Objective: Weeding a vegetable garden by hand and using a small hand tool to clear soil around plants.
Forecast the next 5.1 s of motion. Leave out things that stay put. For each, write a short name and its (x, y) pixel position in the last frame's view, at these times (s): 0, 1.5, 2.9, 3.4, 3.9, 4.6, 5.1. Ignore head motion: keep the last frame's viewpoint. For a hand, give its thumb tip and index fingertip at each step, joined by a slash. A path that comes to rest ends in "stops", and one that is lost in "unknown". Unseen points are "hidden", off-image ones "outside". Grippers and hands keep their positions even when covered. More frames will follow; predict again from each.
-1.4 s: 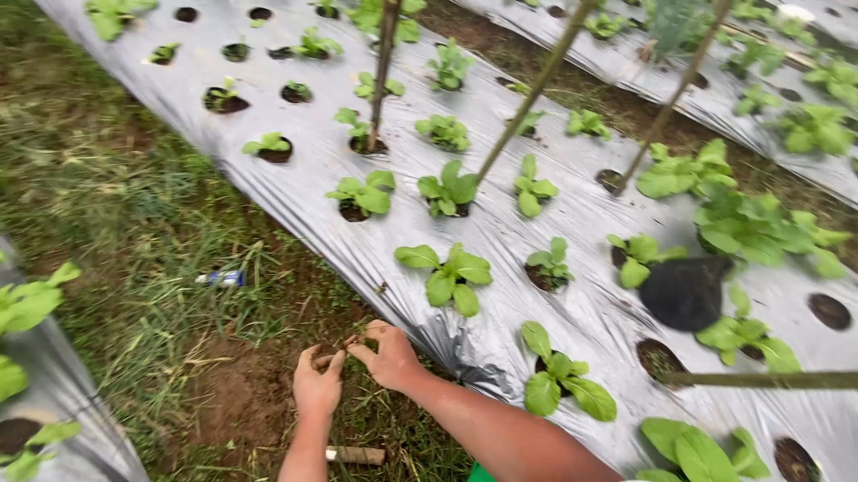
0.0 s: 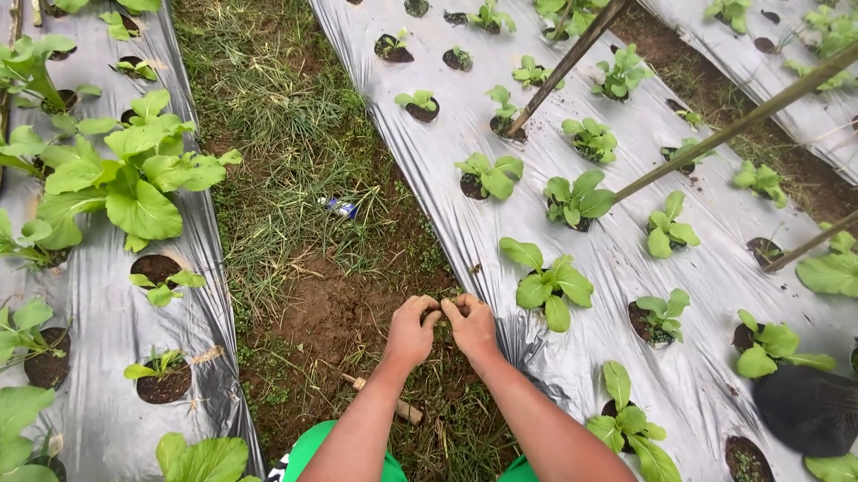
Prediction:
small hand hoe with wooden handle: (362, 386) (362, 386) (369, 385) (366, 405) (372, 346) (448, 259) (426, 273)
small weed clump with soil: (440, 311) (422, 311) hidden hidden hidden hidden hidden
left hand: (436, 308)/(440, 309) (418, 302)/(420, 300) (378, 303)/(380, 299) (388, 307)/(387, 306) (357, 291)/(356, 293) (326, 323)/(303, 310) (330, 407)/(300, 359)
right hand: (443, 303)/(446, 313) (427, 323)/(427, 320) (402, 415)/(408, 398) (371, 436)/(378, 433) (404, 372)/(397, 359) (447, 310)/(474, 293) (422, 299)/(437, 294)

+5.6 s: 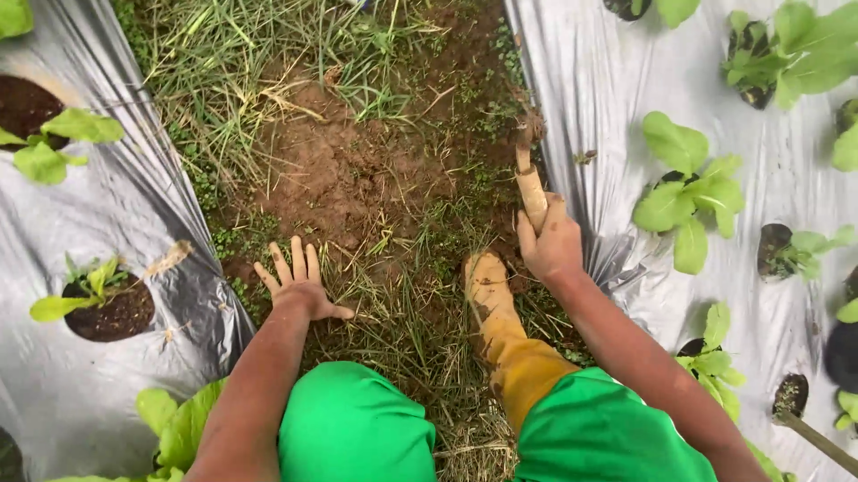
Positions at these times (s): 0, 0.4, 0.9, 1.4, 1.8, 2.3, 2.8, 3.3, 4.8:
small hand hoe with wooden handle: (530, 181) (533, 173) (533, 152) (525, 189) (540, 220) (547, 211) (543, 193) (547, 166) (524, 177)
right hand: (509, 217)/(530, 204) (515, 206)/(533, 196) (519, 189)/(527, 188) (514, 224)/(523, 228) (529, 247)/(546, 238) (531, 243)/(545, 238) (523, 227)/(538, 224) (516, 197)/(531, 200) (503, 206)/(514, 212)

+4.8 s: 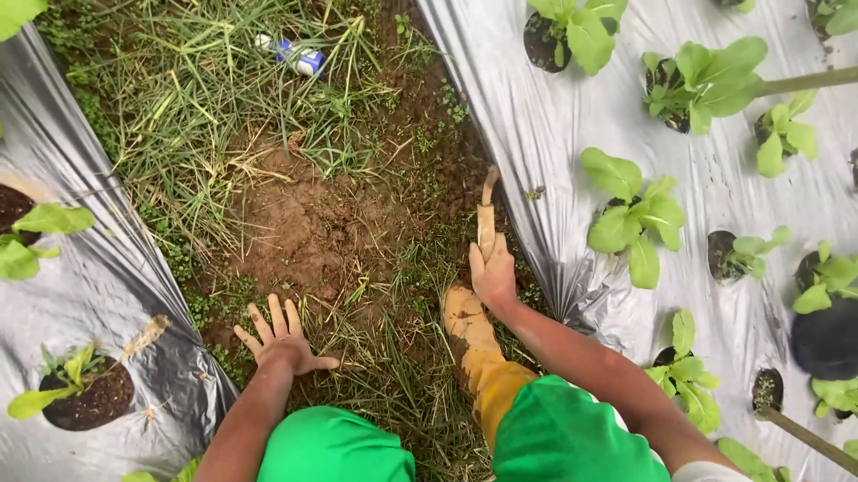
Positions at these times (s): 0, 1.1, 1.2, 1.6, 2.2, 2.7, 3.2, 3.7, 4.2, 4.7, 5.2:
small hand hoe with wooden handle: (485, 217) (480, 148) (474, 150) (472, 138) (466, 166) (471, 190) (493, 202) (488, 221) (429, 257) (189, 91) (334, 291)
bunch of loose cut grass: hidden hidden hidden hidden hidden hidden hidden hidden hidden (157, 188) (273, 301)
left hand: (342, 362)/(288, 301) (344, 360)/(287, 302) (343, 361)/(287, 302) (342, 363)/(287, 302) (344, 364)/(288, 302) (345, 364)/(289, 303) (343, 363)/(287, 303) (345, 362)/(289, 304) (324, 337)/(288, 305) (34, 421)/outside (26, 412)/outside
right hand: (470, 247)/(481, 250) (458, 183)/(470, 189) (454, 187)/(462, 192) (460, 176)/(470, 179) (457, 204)/(461, 204) (460, 224)/(465, 226) (467, 232)/(481, 238) (471, 255)/(480, 260) (428, 287)/(440, 297) (200, 113)/(223, 152) (345, 284)/(344, 293)

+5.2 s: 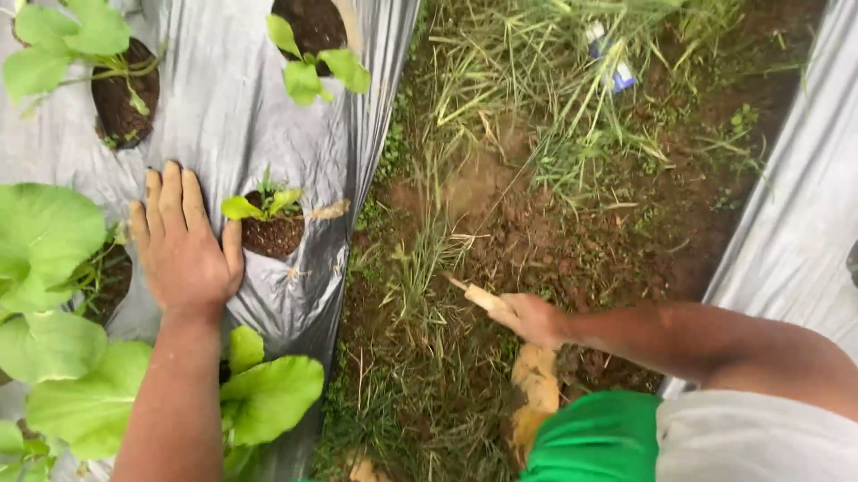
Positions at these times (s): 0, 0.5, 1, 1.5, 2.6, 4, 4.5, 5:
small hand hoe with wooden handle: (480, 297) (516, 134) (492, 239) (508, 193) (523, 103) (478, 99) stops
bunch of loose cut grass: (426, 261) (432, 341) stops
left hand: (235, 219)/(185, 168) (239, 232)/(188, 182) (243, 230)/(193, 182) (238, 227)/(188, 179) (240, 232)/(190, 183) (243, 235)/(195, 188) stops
right hand: (495, 302)/(485, 305) (518, 156)/(499, 181) (494, 259)/(475, 244) (501, 205)/(489, 230) (497, 140)/(498, 138) (384, 180)/(413, 166) (395, 191)/(425, 168) (414, 114)/(410, 116)

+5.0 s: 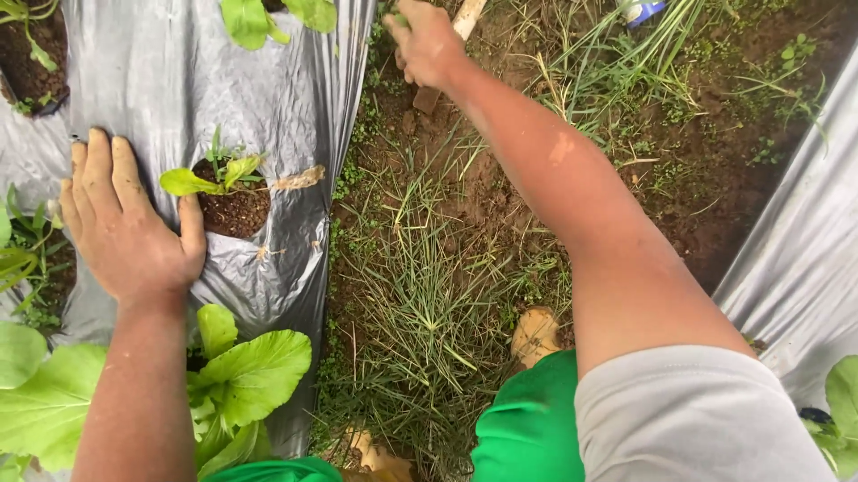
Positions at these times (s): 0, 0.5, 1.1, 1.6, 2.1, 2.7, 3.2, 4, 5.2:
left hand: (187, 192)/(119, 141) (191, 193)/(121, 140) (182, 198)/(104, 141) (183, 201)/(107, 144) (183, 197)/(108, 141) (176, 190)/(105, 133) (178, 189)/(104, 130) (181, 185)/(106, 126) (178, 191)/(104, 133)
right hand: (389, 37)/(385, 41) (377, 46)/(381, 37) (364, 89)/(384, 63) (362, 127)/(387, 105) (352, 162)/(392, 156) (330, 197)/(361, 196) (373, 192)/(380, 197) (359, 274)/(376, 275) (414, 32)/(444, 34)

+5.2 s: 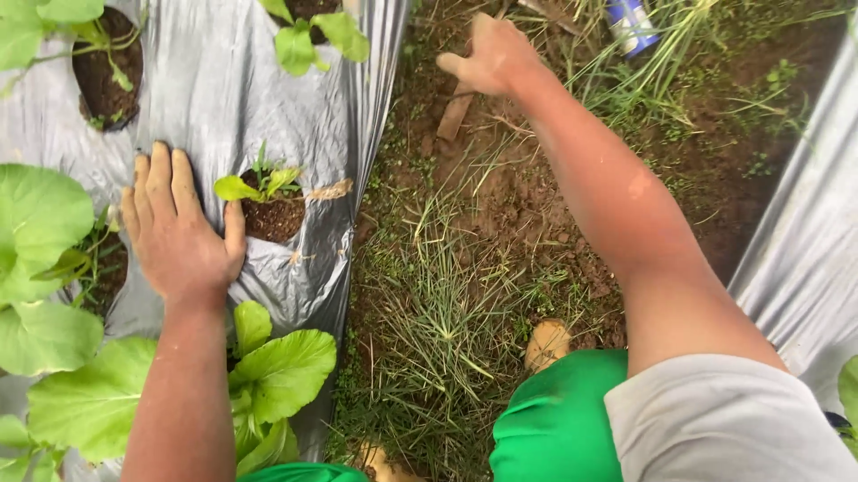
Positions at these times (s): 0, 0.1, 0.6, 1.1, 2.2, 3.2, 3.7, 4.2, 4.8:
small hand hoe with wooden handle: (472, 74) (485, 50) (514, 12) outside (479, 61) (468, 160) (475, 146) (481, 143) (466, 181)
right hand: (438, 67)/(465, 68) (459, 79)/(494, 96) (477, 54)/(481, 37) outside/(484, 0) (483, 45)/(460, 86) (463, 154)/(456, 187) (480, 146)/(468, 186) (478, 154)/(472, 175) (471, 176)/(459, 213)

